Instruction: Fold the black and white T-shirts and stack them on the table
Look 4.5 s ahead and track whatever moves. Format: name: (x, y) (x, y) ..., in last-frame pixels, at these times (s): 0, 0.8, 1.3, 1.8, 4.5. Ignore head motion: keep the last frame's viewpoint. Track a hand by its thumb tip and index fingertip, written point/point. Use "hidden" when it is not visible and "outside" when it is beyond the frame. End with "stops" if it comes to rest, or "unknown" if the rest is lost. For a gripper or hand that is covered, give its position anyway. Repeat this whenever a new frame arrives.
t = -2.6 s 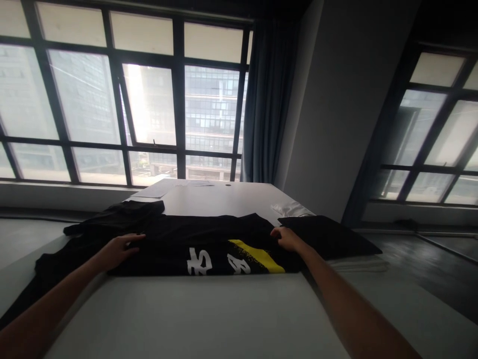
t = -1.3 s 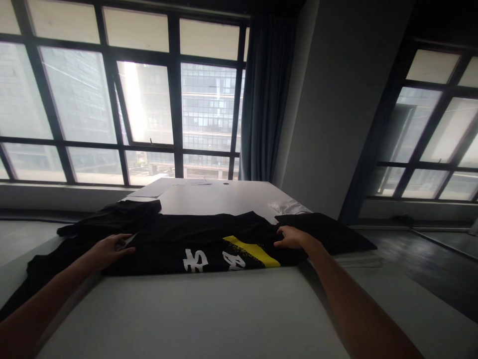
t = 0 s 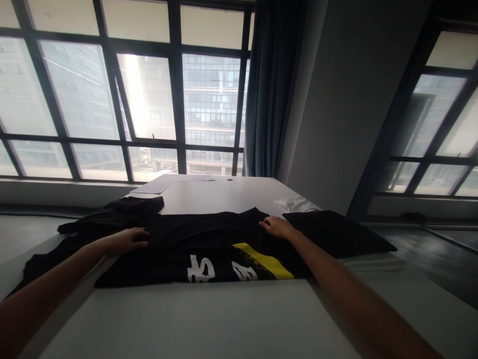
black T-shirt with white and yellow print: (205, 249) (210, 245) (208, 256) (205, 255) (217, 239)
left hand: (148, 243)/(150, 234) (147, 213)/(151, 210) (130, 246)/(141, 242) (146, 246)/(146, 246) (187, 264)/(196, 261)
right hand: (260, 224)/(263, 225) (272, 210)/(269, 206) (279, 261)/(269, 243) (261, 251)/(258, 234) (233, 239)/(234, 229)

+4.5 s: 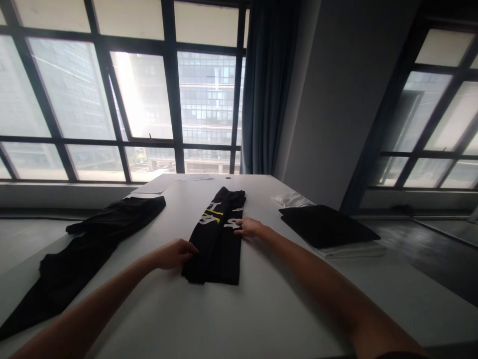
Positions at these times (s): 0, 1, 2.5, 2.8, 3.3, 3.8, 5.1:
black T-shirt with white and yellow print: (219, 234) (242, 233) (242, 237) (241, 237) (241, 238) (241, 237) (227, 238)
left hand: (192, 257)/(200, 255) (226, 259)/(226, 262) unknown
right hand: (233, 234)/(234, 225) (259, 269)/(251, 269) (259, 234)/(260, 237) (257, 239)/(256, 230) (268, 244)/(256, 233) (263, 241)/(252, 238) (245, 231)/(244, 223)

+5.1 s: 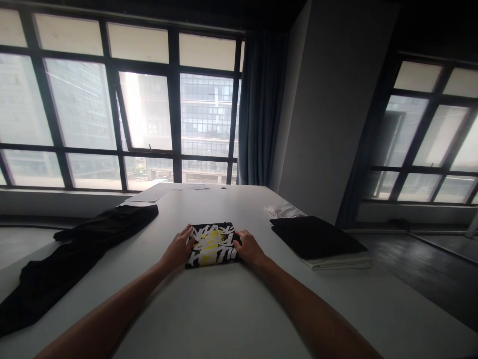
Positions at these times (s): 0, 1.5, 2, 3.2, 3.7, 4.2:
black T-shirt with white and yellow print: (212, 245) (220, 254) (224, 262) (271, 206) (279, 210) (279, 210)
plain black garment: (78, 252) (78, 252) (78, 252) (78, 252) (78, 252) (139, 239)
left hand: (197, 239)/(197, 228) (205, 245)/(206, 245) (204, 253)/(202, 243) (198, 245)/(199, 237) (143, 230)/(134, 225) (178, 244)/(179, 239)
right hand: (234, 241)/(233, 232) (231, 236)/(230, 243) (236, 252)/(234, 243) (272, 206)/(276, 203) (245, 241)/(246, 237) (247, 242)/(246, 236)

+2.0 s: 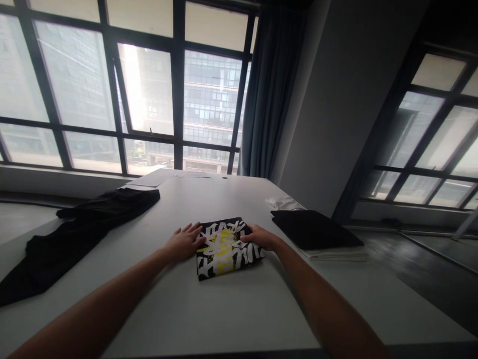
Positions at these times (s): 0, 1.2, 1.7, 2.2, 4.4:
black T-shirt with white and yellow print: (227, 247) (273, 197) (281, 202) stops
plain black garment: (81, 229) (81, 229) (81, 229) (140, 222) (206, 227)
left hand: (206, 238)/(204, 229) (200, 230)/(200, 222) (146, 212)/(136, 207) (181, 228)/(181, 224) (155, 218)/(151, 216)
right hand: (238, 239)/(236, 231) (274, 198)/(278, 195) (245, 229)/(247, 225) (248, 230)/(247, 225) (248, 239)/(247, 230)

